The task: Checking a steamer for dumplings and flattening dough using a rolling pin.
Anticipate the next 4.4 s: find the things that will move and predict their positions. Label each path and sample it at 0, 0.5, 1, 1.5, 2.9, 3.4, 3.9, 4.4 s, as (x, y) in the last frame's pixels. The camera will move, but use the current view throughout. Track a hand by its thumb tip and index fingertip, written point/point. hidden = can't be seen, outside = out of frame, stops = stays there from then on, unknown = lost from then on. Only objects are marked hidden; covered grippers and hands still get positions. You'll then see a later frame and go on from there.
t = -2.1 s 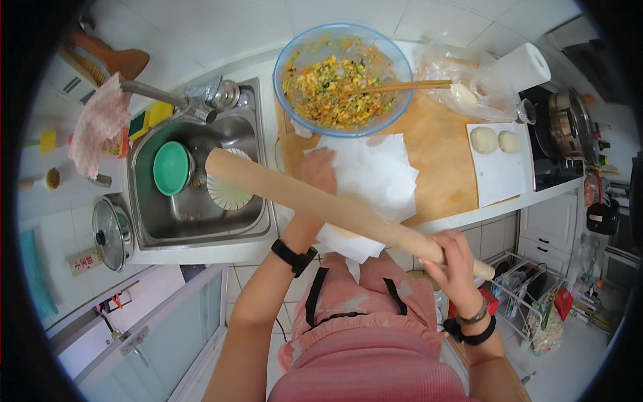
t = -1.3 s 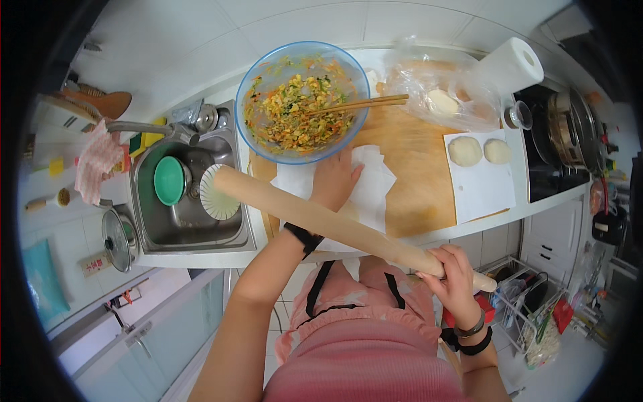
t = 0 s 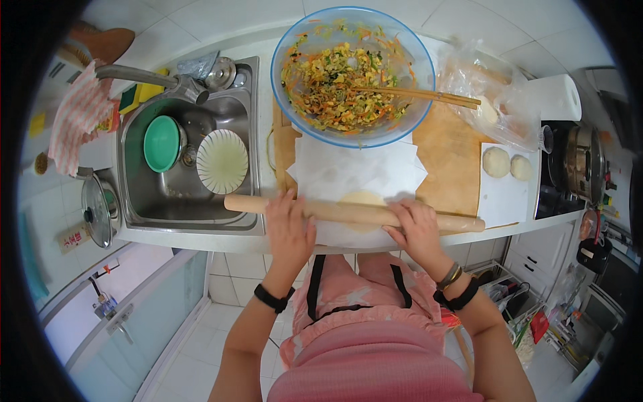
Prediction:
long wooden rolling pin: (355, 213) (360, 191) (356, 225) (352, 220) (355, 209) (354, 221) stops
left hand: (303, 222)/(298, 202) (311, 169)/(310, 145) (310, 229)/(301, 203) (310, 222)/(302, 194) (314, 208)/(307, 180) (309, 228)/(305, 202) (308, 198)/(301, 169) (309, 201)/(306, 172)
right hand: (389, 228)/(394, 203) (422, 167)/(430, 139) (410, 229)/(418, 205) (410, 229)/(420, 204) (416, 206)/(431, 184) (406, 232)/(421, 210) (406, 209)/(418, 186) (407, 215)/(415, 190)

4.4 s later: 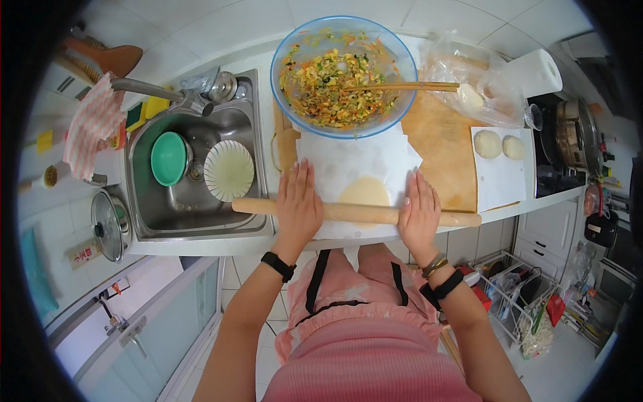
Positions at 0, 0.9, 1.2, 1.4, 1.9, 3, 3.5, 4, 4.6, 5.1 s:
long wooden rolling pin: (357, 213) (357, 231) (360, 261) (375, 268) (421, 282) (447, 266) (445, 246) (408, 211) (372, 204) (369, 206)
flattened round of dough: (365, 201) (365, 201) (365, 201) (365, 201) (363, 202) (344, 212) (363, 184) (359, 182) (363, 185) (365, 193)
white parchment paper sheets: (357, 182) (357, 182) (357, 182) (356, 184) (354, 186) (326, 204) (335, 189) (341, 186) (345, 191) (348, 200)
left hand: (315, 198)/(309, 170) (320, 238)/(317, 220) (315, 253)/(312, 237) (310, 189)/(303, 172) (350, 167)/(346, 148) (347, 185)/(359, 177) (345, 167)/(348, 149) (345, 245)/(357, 222) (364, 247)/(377, 231) (320, 212)/(315, 198)
right hand: (408, 203)/(414, 178) (403, 239)/(406, 222) (409, 269)/(414, 258) (433, 278)/(440, 268) (467, 299)/(476, 292) (495, 292)/(505, 286) (498, 260)/(505, 252) (471, 228)/(476, 214) (427, 212)/(426, 196) (421, 213)/(416, 193)

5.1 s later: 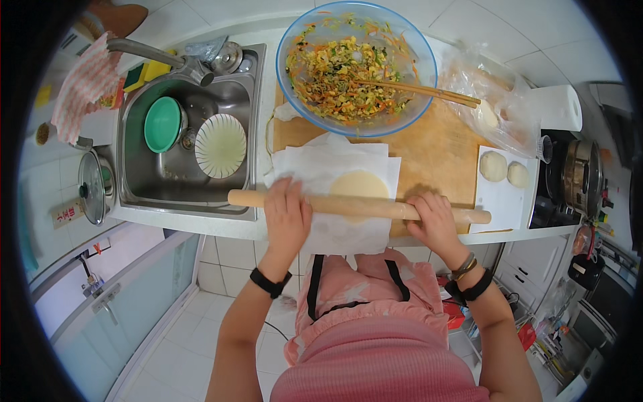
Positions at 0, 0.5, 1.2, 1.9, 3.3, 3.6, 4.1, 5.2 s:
long wooden rolling pin: (360, 207) (361, 182) (363, 181) (372, 171) (335, 168) (333, 177) (333, 157) (334, 180)
left hand: (308, 205)/(305, 189) (300, 155)/(294, 134) (297, 155)/(292, 144) (297, 134)/(292, 124) (258, 131)/(255, 137) (267, 160)/(262, 156) (263, 133)/(261, 130) (282, 200)/(275, 171)
right hand: (413, 223)/(411, 203) (409, 159)/(412, 133) (416, 148)/(423, 143) (416, 136)/(422, 136) (411, 134)/(417, 132) (408, 157)/(417, 139) (412, 119)/(424, 103) (428, 167)/(431, 152)

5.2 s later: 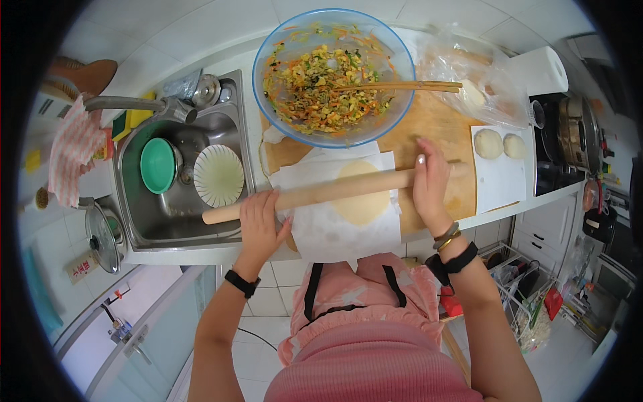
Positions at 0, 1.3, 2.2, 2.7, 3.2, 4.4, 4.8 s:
long wooden rolling pin: (334, 190) (334, 222) (339, 244) (442, 186) (399, 154) (360, 142) (338, 144)
flattened round of dough: (361, 193) (361, 193) (361, 193) (359, 191) (357, 187) (334, 215) (357, 200)
white parchment paper sheets: (339, 201) (339, 201) (339, 201) (342, 200) (341, 198) (328, 224) (351, 219)
left hand: (288, 218)/(275, 192) (283, 234)/(273, 212) (284, 249)/(282, 234) (324, 165)/(317, 153) (326, 180)/(322, 163) (314, 198)/(332, 189) (310, 213)/(323, 202)
right hand: (423, 159)/(424, 143) (411, 219)/(419, 197) (378, 252)/(381, 236) (424, 264)/(431, 254) (396, 236)/(404, 217) (381, 222)/(377, 203) (398, 209)/(398, 192)

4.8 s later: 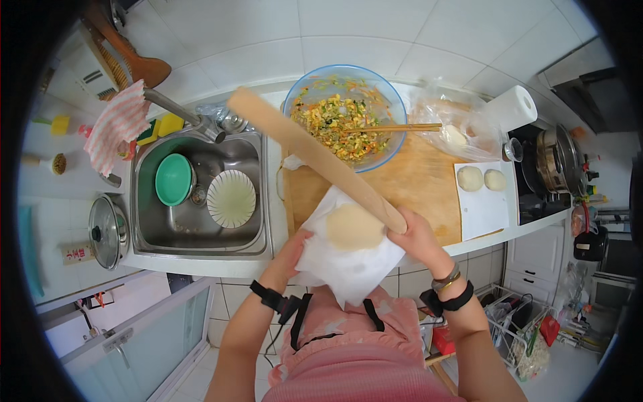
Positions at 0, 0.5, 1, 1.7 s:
long wooden rolling pin: (342, 176) (344, 237) (373, 182) (459, 147)
flattened round of dough: (355, 227) (342, 215) stops
white parchment paper sheets: (349, 244) (345, 225) (349, 226) (350, 226)
left hand: (312, 237)/(324, 230) (295, 237)/(285, 223) (312, 218)/(310, 208) (324, 211)/(323, 200)
right hand: (390, 232)/(391, 218) (397, 243)/(396, 231) (427, 244)/(431, 233) (449, 239)/(457, 229)

